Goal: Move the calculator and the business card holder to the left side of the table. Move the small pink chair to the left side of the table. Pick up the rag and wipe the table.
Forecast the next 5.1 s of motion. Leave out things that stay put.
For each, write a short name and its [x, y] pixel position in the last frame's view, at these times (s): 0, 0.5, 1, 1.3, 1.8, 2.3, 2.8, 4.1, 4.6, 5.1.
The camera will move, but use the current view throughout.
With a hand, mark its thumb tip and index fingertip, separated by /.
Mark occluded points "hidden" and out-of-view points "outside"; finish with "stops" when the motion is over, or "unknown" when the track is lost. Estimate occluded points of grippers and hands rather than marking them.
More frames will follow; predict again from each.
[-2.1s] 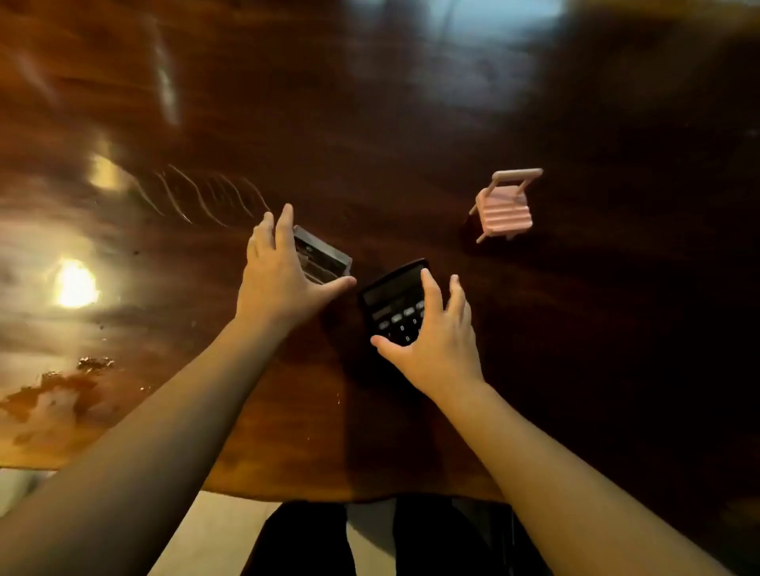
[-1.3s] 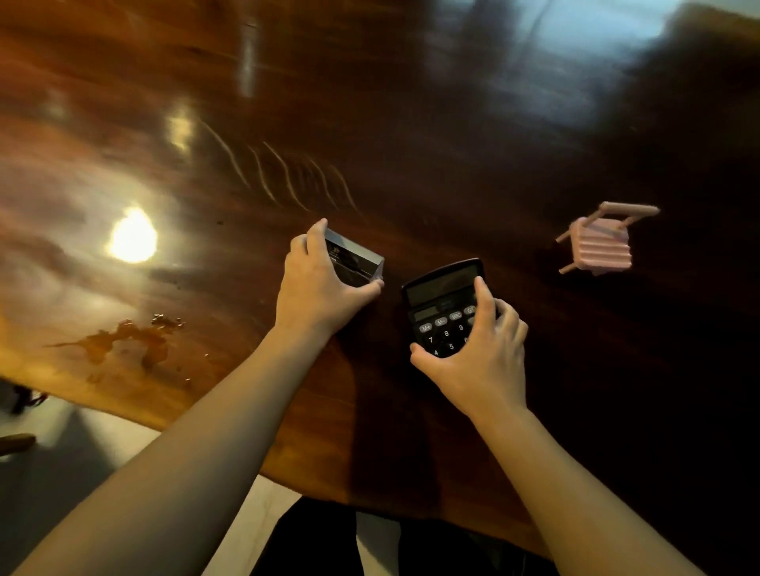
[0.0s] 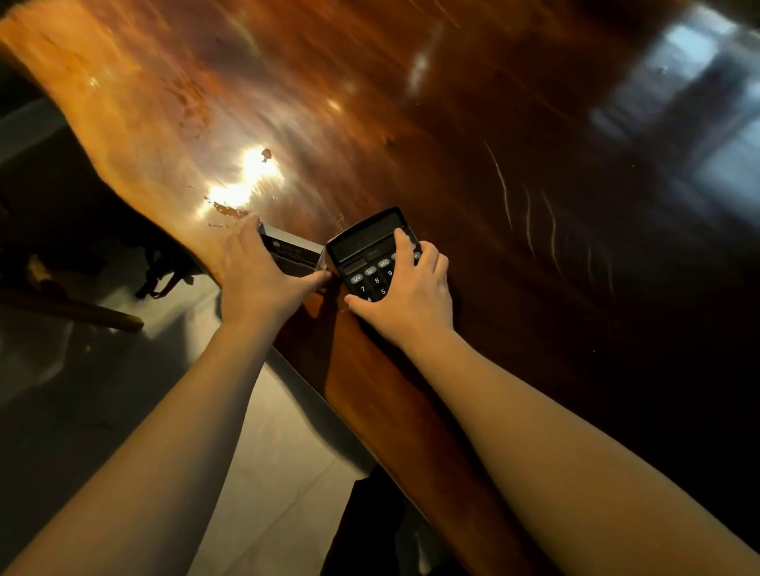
small pink chair: outside outside outside outside outside outside [635, 308] [489, 268] stops
left hand: [330, 270]/[251, 214] [404, 290]/[370, 237] [643, 406]/[629, 329] [742, 453]/[730, 372] [739, 470]/[717, 391] [701, 435]/[677, 360] [544, 390]/[514, 325] [552, 440]/[541, 369] outside unknown
right hand: [346, 294]/[404, 230] [443, 291]/[488, 245] [699, 403]/[753, 370] outside outside outside [605, 337]/[655, 317] [614, 423]/[669, 382] outside unknown

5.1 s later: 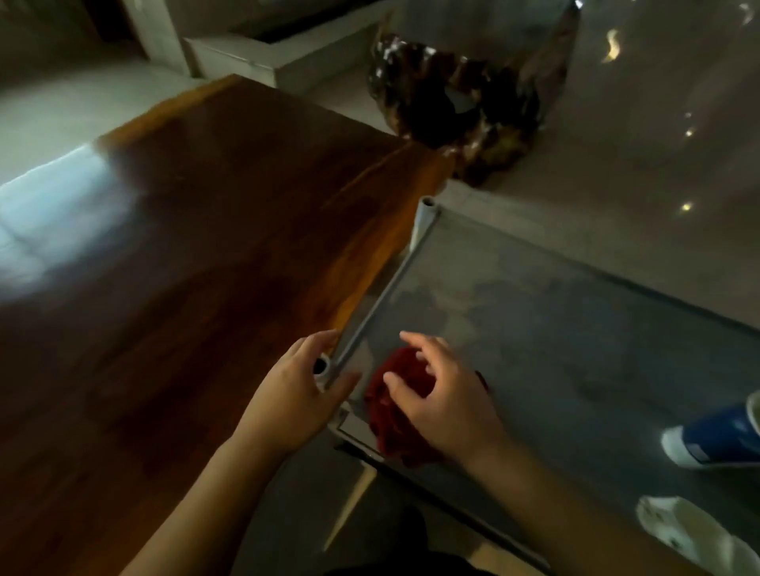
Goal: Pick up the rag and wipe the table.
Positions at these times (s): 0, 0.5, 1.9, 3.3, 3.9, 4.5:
red rag: [410, 406] [429, 405] [300, 453] [140, 438] [153, 419] [102, 436]
left hand: [360, 371]/[343, 326] [432, 367]/[408, 337] [281, 436]/[276, 411] [26, 505]/[9, 507] outside outside
right hand: [390, 376]/[400, 333] [462, 386]/[482, 364] [313, 426]/[305, 403] [132, 398]/[139, 377] [112, 466]/[112, 404] [67, 478]/[53, 433]

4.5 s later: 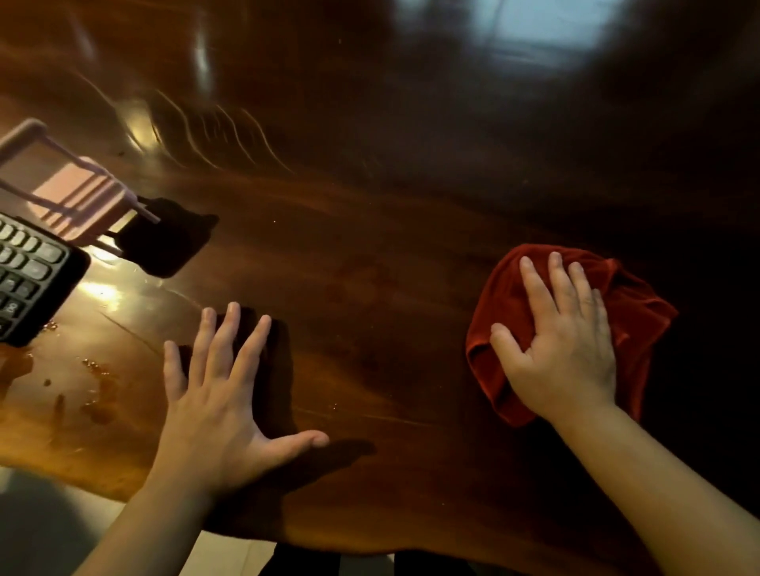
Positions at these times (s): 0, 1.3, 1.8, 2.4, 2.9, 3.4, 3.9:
red rag: [565, 335] [500, 400] [582, 428] [383, 403] [461, 454] [614, 427] [469, 314]
left hand: [326, 431]/[272, 322] [326, 499]/[286, 356] [323, 501]/[276, 353] [309, 526]/[265, 366] [330, 498]/[284, 368] [377, 490]/[340, 366] [375, 478]/[329, 357]
right hand: [496, 325]/[531, 260] [431, 422]/[442, 342] [499, 418]/[538, 351] [287, 446]/[292, 363] [394, 528]/[388, 441] [541, 425]/[560, 356] [396, 318]/[415, 256]

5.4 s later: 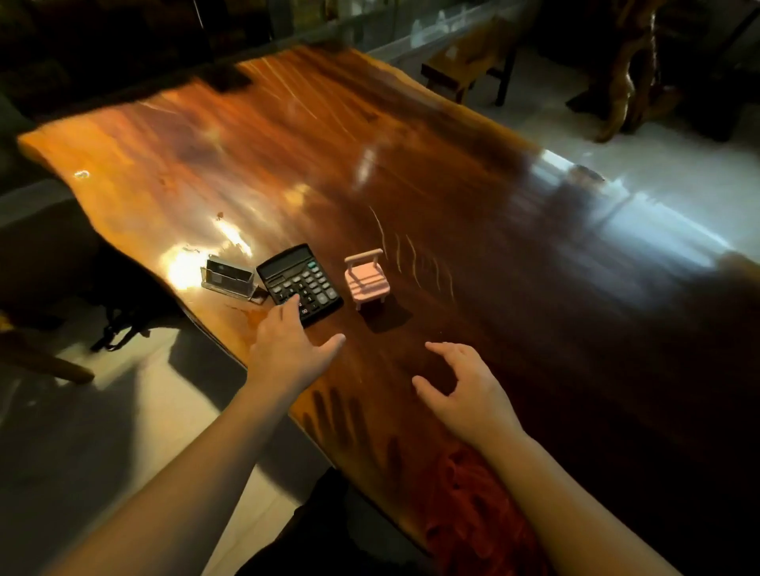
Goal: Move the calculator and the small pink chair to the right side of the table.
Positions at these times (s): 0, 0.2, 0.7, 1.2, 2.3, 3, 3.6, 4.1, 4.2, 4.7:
black calculator: [299, 285] [299, 285] [303, 286] [296, 285] [431, 285] [590, 370] [582, 397] stops
small pink chair: [367, 280] [367, 280] [368, 282] [367, 285] [530, 334] [673, 428] [650, 442] stops
left hand: [343, 332]/[291, 293] [320, 294]/[267, 264] [330, 279]/[278, 259] [336, 280]/[275, 255] [475, 305]/[436, 252] [637, 415]/[617, 342] [616, 437]/[604, 371] [588, 400]/[564, 342] [555, 381]/[531, 328] [341, 296]/[298, 262]
right hand: [415, 378]/[427, 339] [385, 326]/[399, 288] [362, 287]/[374, 265] [349, 295]/[370, 271] [512, 334]/[543, 321] [653, 415]/[685, 423] [629, 430]/[663, 439] [618, 435]/[657, 434] [596, 425]/[630, 419] [444, 356]/[461, 336]

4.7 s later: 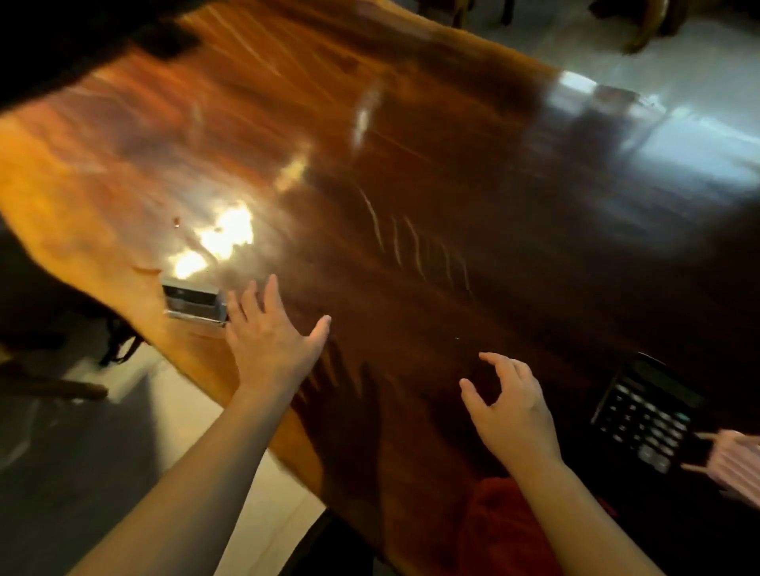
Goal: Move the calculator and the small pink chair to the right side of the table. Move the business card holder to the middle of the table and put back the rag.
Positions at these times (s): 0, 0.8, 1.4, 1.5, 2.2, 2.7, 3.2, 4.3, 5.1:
clear business card holder: [194, 302] [209, 295] [389, 298] [426, 302] [564, 346] [562, 351] stops
red rag: [511, 532] [511, 532] [511, 532] [511, 532] [511, 532] [511, 532] [511, 532] [512, 544] [535, 547]
left hand: [326, 317]/[266, 280] [230, 299]/[159, 267] [421, 324]/[369, 259] [462, 331]/[411, 262] [619, 388]/[570, 303] [620, 391]/[561, 311] [619, 392]/[552, 309] [520, 529]/[505, 470] [553, 555]/[557, 542]
right hand: [462, 381]/[483, 350] [379, 376]/[393, 341] [459, 375]/[484, 342] [493, 385]/[519, 352] [650, 483]/[679, 457] [651, 487]/[677, 460] [633, 490]/[663, 463] [557, 544]/[594, 501] outside

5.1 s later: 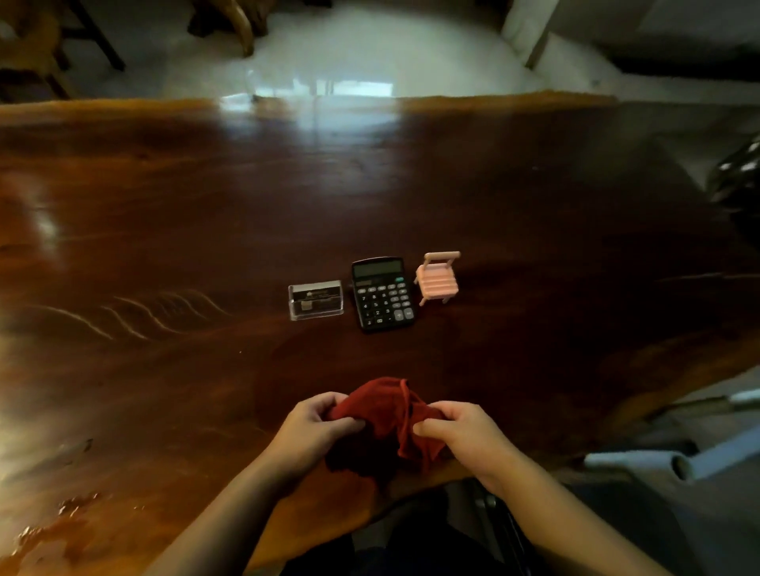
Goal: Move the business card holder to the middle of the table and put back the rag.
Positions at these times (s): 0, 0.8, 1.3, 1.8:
red rag: [385, 425] [730, 570] outside outside
left hand: [362, 421]/[362, 411] outside outside outside
right hand: [415, 431]/[408, 421] outside outside outside

